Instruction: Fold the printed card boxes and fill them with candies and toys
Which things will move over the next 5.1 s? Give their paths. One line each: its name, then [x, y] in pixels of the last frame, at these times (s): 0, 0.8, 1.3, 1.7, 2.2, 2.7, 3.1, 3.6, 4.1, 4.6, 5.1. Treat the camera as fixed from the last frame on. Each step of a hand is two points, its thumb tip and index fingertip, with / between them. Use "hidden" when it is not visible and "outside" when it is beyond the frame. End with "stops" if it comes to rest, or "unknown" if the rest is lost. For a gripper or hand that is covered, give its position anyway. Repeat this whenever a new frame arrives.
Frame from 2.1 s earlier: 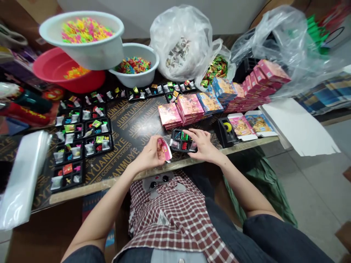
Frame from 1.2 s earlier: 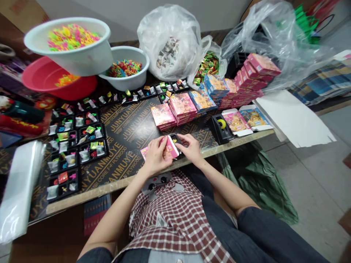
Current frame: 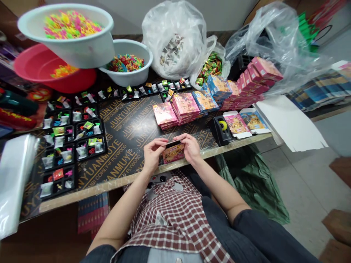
pink printed card box: [173, 152] [174, 154] [179, 144] [180, 142] [178, 142] [182, 145] [181, 143] [156, 108] [164, 110] stops
pink printed card box: [237, 124] [237, 124] [237, 124] [237, 124] [237, 124] [237, 124] [237, 124] [237, 124] [259, 112] [173, 151] [165, 154]
left hand: [166, 145]/[165, 144] [168, 152]/[169, 156] [172, 147]/[187, 139] [174, 145]/[186, 139] [174, 143]/[184, 139] [175, 147]/[181, 141] [180, 144]/[181, 144] [160, 121]/[168, 117] [175, 137]/[170, 122] [173, 164]/[177, 144] [166, 157]/[169, 154]
right hand: [180, 139]/[175, 137] [179, 148]/[178, 148] [230, 134]/[230, 133] [232, 136]/[231, 138] [233, 141]/[232, 145] [186, 152]/[178, 149] [179, 152]/[180, 154] [236, 126]/[240, 121] [253, 131]/[249, 124] [186, 144]/[176, 141] [177, 153]/[171, 141]

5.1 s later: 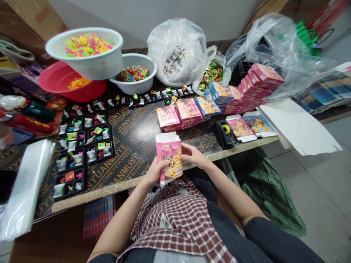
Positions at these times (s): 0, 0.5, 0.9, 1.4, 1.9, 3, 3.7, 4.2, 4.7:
pink printed card box: [169, 157] [177, 151] [176, 153] [178, 154] [183, 152] [180, 149] [181, 150] [183, 154] [170, 144]
left hand: [170, 160]/[173, 157] [167, 144]/[169, 145] [168, 149]/[169, 146] [173, 149]/[172, 150] [181, 152]/[181, 149] [177, 148]/[182, 144] [175, 151]/[180, 148] [177, 154]/[183, 151] [168, 149]/[170, 142]
right hand: [181, 156]/[175, 144] [183, 148]/[179, 145] [185, 144]/[183, 143] [183, 145]/[183, 145] [191, 151]/[190, 144] [235, 144]/[236, 148] [187, 151]/[178, 152] [197, 147]/[193, 156] [113, 160]/[110, 147]

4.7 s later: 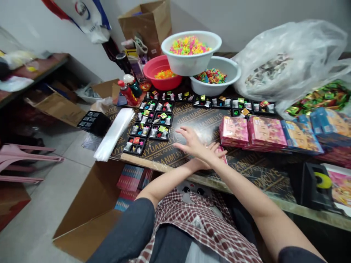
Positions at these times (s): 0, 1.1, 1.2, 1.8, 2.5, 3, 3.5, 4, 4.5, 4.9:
pink printed card box: [221, 155] hidden hidden [214, 163] [212, 161] [219, 162] [236, 167] [232, 167] [232, 170] [233, 171]
black tray of candies and toys: [160, 133] [206, 148] [225, 156] [235, 167] [239, 163] [241, 165] [240, 157] hidden hidden hidden
right hand: [173, 143]/[173, 132] [208, 163]/[204, 135] [225, 170]/[224, 142] [236, 181]/[235, 155] [235, 170]/[242, 149] [242, 162]/[237, 150] [256, 151]/[240, 149] [251, 160]/[247, 152] [244, 164]/[243, 163] [243, 163]/[242, 164]

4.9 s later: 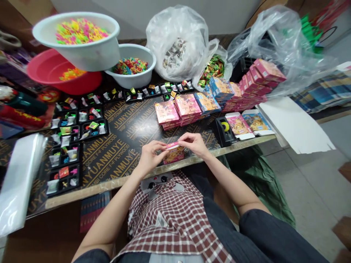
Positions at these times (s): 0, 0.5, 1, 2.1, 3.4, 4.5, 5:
pink printed card box: [173, 153] [179, 145] [182, 145] [181, 145] [167, 108] stops
large white card display box: [296, 124] [296, 124] [296, 124] [296, 124] [303, 121] [251, 44] [123, 170]
left hand: [168, 148]/[167, 150] [176, 143]/[180, 140] [174, 147]/[185, 144] [174, 145]/[179, 141] [160, 111]/[153, 104] [217, 130]/[202, 109] [92, 174]/[93, 162]
right hand: [177, 142]/[179, 143] [214, 135]/[213, 131] [231, 137]/[232, 138] [184, 150]/[176, 147] [274, 125]/[291, 123] [204, 150]/[195, 129] [160, 138]/[156, 128]

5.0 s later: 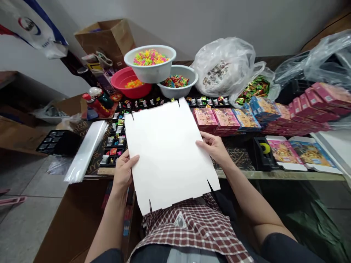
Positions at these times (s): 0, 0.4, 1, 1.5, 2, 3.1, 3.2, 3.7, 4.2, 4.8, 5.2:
large white card display box: [167, 156] [170, 167] [174, 170] [175, 174] [176, 177] [197, 125] [213, 128] [189, 169] [186, 176] [186, 182] [181, 179]
left hand: [140, 154]/[139, 146] [163, 156]/[157, 154] [158, 143]/[158, 142] [158, 143]/[153, 146] [159, 148]/[158, 148] [171, 154]/[151, 140] [173, 158]/[157, 140] [172, 150]/[173, 148] [174, 150]/[168, 151] [173, 156]/[169, 156] [172, 153]/[171, 154]
right hand: [196, 140]/[191, 132] [176, 155]/[178, 151] [181, 136]/[180, 140] [178, 135]/[186, 141] [180, 144]/[180, 143] [210, 144]/[206, 139] [224, 142]/[238, 134] [205, 150]/[201, 152] [194, 149]/[197, 148] [195, 156]/[196, 155] [195, 155]/[188, 151]

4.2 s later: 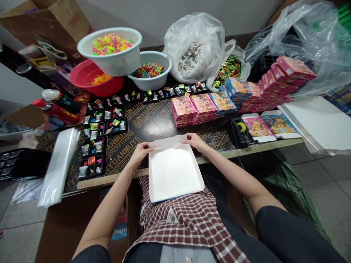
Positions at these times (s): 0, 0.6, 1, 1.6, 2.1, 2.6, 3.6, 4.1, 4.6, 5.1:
large white card display box: [173, 169] [175, 175] [170, 173] [155, 145] [154, 144] [154, 144] [154, 144] [154, 144] [176, 140] [182, 139]
stack of pink boxes: [184, 111] [184, 111] [184, 111] [184, 111] [181, 109] [164, 100] [167, 108] [157, 119] [162, 152] [169, 147]
left hand: [157, 147]/[152, 148] [158, 153]/[154, 154] [157, 150]/[157, 150] [157, 111]/[157, 111] [169, 95]/[176, 110] [164, 104]/[159, 80] [162, 114]/[164, 92] [155, 132]/[145, 103] [155, 143]/[156, 145] [151, 127]/[164, 132]
right hand: [178, 141]/[182, 139] [180, 148]/[182, 146] [180, 147]/[173, 144] [186, 117]/[186, 108] [185, 110]/[184, 106] [178, 98]/[178, 89] [174, 90]/[167, 90] [156, 127]/[165, 89] [165, 160]/[146, 137] [161, 154]/[158, 128]

